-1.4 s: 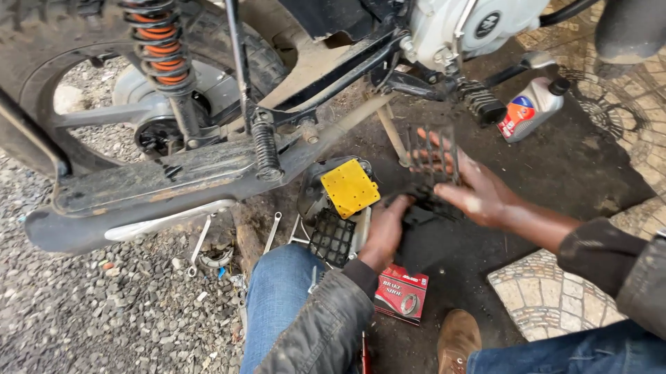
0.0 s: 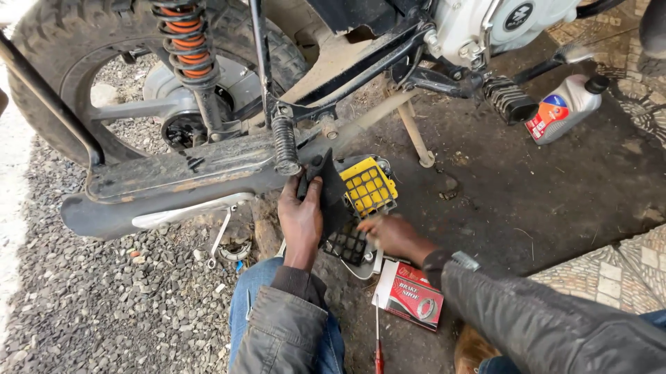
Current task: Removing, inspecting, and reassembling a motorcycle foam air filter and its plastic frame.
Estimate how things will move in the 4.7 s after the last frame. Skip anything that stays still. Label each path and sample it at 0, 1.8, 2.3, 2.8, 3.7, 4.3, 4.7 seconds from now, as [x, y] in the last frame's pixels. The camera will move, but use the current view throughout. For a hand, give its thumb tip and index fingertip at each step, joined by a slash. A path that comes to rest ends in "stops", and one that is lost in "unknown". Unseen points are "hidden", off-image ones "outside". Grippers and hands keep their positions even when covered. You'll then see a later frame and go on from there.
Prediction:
black grid filter frame with metal mesh plate: [347, 242] hidden [386, 207] [393, 182] [406, 185] [415, 187] [425, 186]
black wiping cloth: [326, 192] [389, 214] [361, 182] [392, 202] [362, 184] [387, 191] [379, 182]
left hand: [316, 178]/[309, 165] [387, 216]/[394, 199] [358, 184]/[364, 167] [399, 210]/[390, 197] [362, 182]/[363, 174] [399, 196]/[398, 192] [390, 183]/[387, 180]
right hand: [368, 240]/[362, 233] [338, 301]/[337, 294] [406, 208]/[408, 205] [398, 201]/[397, 202] [380, 180]/[369, 191] [416, 178]/[401, 189] [425, 184]/[413, 190]

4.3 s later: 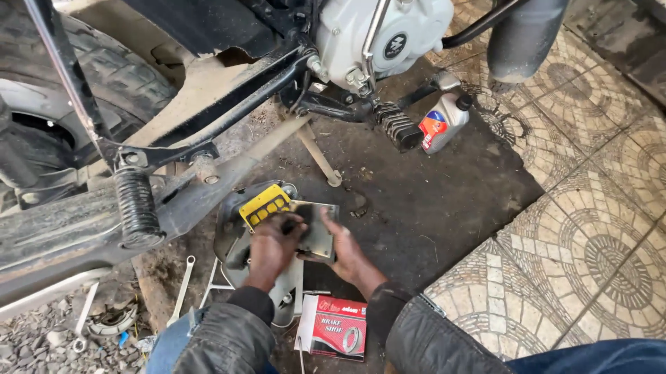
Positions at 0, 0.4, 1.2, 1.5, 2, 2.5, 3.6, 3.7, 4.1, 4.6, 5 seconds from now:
black grid filter frame with metal mesh plate: [313, 231] [321, 232] [318, 227] [300, 239] [283, 227] [277, 239] [278, 214] [270, 220] [301, 200] [313, 217] [319, 240]
black wiping cloth: [292, 222] [282, 214] [318, 241] [293, 229] [277, 221] [244, 211] [274, 228] [258, 230] [251, 228] [298, 227] [264, 205]
left hand: [306, 227]/[304, 222] [294, 214]/[290, 210] [336, 241]/[333, 235] [300, 230]/[297, 218] [283, 222]/[278, 219] [245, 222]/[251, 205] [285, 232]/[286, 222] [269, 236]/[268, 226] [260, 218]/[259, 219] [318, 237]/[304, 219] [262, 220]/[252, 200]
right hand: [319, 208]/[306, 220] [329, 215]/[318, 220] [349, 199]/[322, 219] [320, 198]/[289, 223] [293, 204]/[275, 215] [274, 223]/[279, 217] [301, 197]/[285, 209] [292, 202]/[277, 211] [325, 188]/[313, 187] [305, 206]/[321, 190] [338, 201]/[304, 212]

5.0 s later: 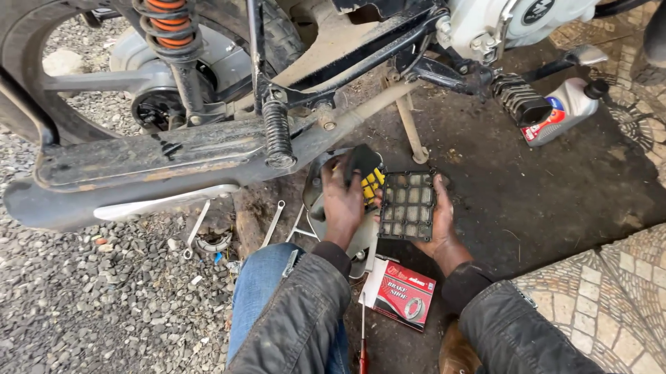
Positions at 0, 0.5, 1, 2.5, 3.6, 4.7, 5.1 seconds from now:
black grid filter frame with metal mesh plate: [407, 206] [394, 205] [392, 196] [382, 213] [381, 207] [393, 203] [393, 206]
black wiping cloth: [359, 164] [365, 185] [371, 182] [375, 202] [354, 193] [348, 177] [378, 204]
left hand: [356, 178]/[349, 158] [371, 205]/[378, 188] [370, 191]/[372, 169] [386, 204]/[385, 200] [360, 171]/[358, 167] [349, 194]/[345, 172] [380, 208]/[373, 202]
right hand: [435, 171]/[396, 177] [405, 173]/[397, 183] [411, 159]/[384, 171] [396, 183]/[389, 198] [392, 171]/[375, 181] [407, 168]/[382, 180] [408, 176]/[402, 182]

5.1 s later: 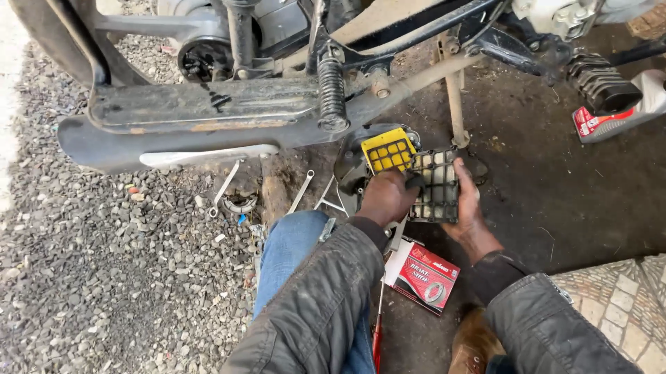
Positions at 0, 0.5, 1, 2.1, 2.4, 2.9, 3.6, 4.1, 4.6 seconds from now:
black grid filter frame with metal mesh plate: [433, 186] [431, 176] [439, 179] [460, 164] [452, 176] [447, 173] [453, 171] [452, 170] [430, 169]
black wiping cloth: [412, 183] [438, 196] [417, 174] [437, 190] [379, 151] [424, 189] [421, 177] [451, 194] [404, 171]
left hand: [414, 187]/[407, 181] [442, 195]/[453, 183] [418, 192]/[436, 179] [451, 195]/[438, 184] [385, 158]/[371, 152] [417, 204]/[418, 185] [422, 178]/[407, 169] [448, 203]/[449, 184] [416, 171]/[413, 171]
right hand: [455, 156]/[446, 162] [459, 149]/[428, 164] [465, 150]/[436, 155] [489, 137]/[458, 133] [497, 144]/[444, 140] [459, 142]/[439, 144] [462, 146]/[454, 147] [464, 131]/[447, 145] [440, 157]/[465, 160]

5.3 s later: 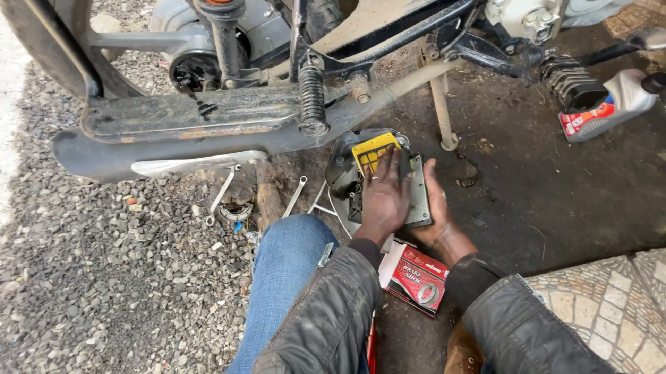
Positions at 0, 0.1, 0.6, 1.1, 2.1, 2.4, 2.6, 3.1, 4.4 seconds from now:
yellow foam air filter: [376, 155] [376, 155] [376, 155] [376, 155] [376, 155] [376, 155] [376, 155] [414, 139] [546, 154]
black grid filter frame with metal mesh plate: [409, 192] [412, 190] [429, 176] [417, 183] [366, 201] [359, 206] [360, 206] [363, 199] [439, 176]
black wiping cloth: [399, 166] [393, 162] [415, 180] [401, 175] [363, 197] [351, 203] stops
left hand: [412, 173]/[399, 151] [395, 174]/[396, 149] [423, 201]/[425, 187] [411, 186]/[406, 173] [352, 200]/[336, 189] [344, 212]/[330, 196] [349, 211]/[330, 198] [350, 193]/[334, 190] [415, 184]/[401, 175]
right hand: [431, 150]/[397, 169] [439, 153]/[405, 164] [457, 142]/[428, 147] [421, 156]/[414, 162] [390, 160]/[394, 165] [412, 178]/[421, 171] [403, 173]/[420, 163] [420, 155]/[421, 156] [555, 166]/[564, 146]

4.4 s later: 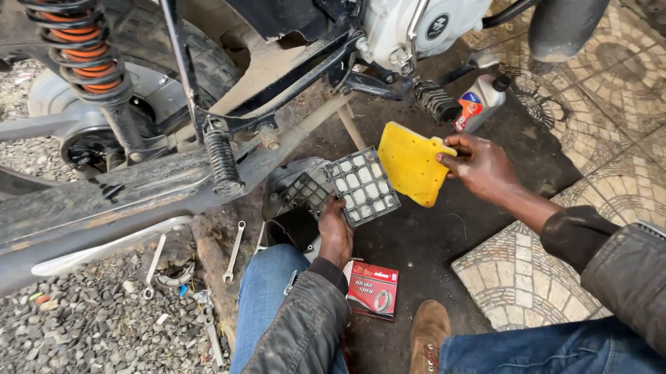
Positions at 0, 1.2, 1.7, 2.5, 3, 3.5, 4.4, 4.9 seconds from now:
yellow foam air filter: [415, 163] [399, 152] [396, 149] [362, 173] [380, 189] [398, 225] [370, 196] [385, 206]
black grid filter frame with metal mesh plate: [362, 187] [355, 185] [361, 186] [369, 197] [376, 213] [369, 198] [373, 195] [376, 194]
left hand: [343, 200]/[331, 194] [331, 196]/[323, 186] [341, 195]/[336, 183] [355, 198]/[344, 191] [362, 201]/[360, 186] [353, 209]/[357, 204] [348, 193]/[339, 184] [381, 206]/[373, 179]
right hand: [443, 161]/[445, 144] [439, 149]/[437, 128] [432, 145]/[432, 123] [386, 203]/[374, 179] [386, 190]/[383, 138] [400, 210]/[411, 179] [387, 242]/[382, 207] [390, 194]/[399, 175]

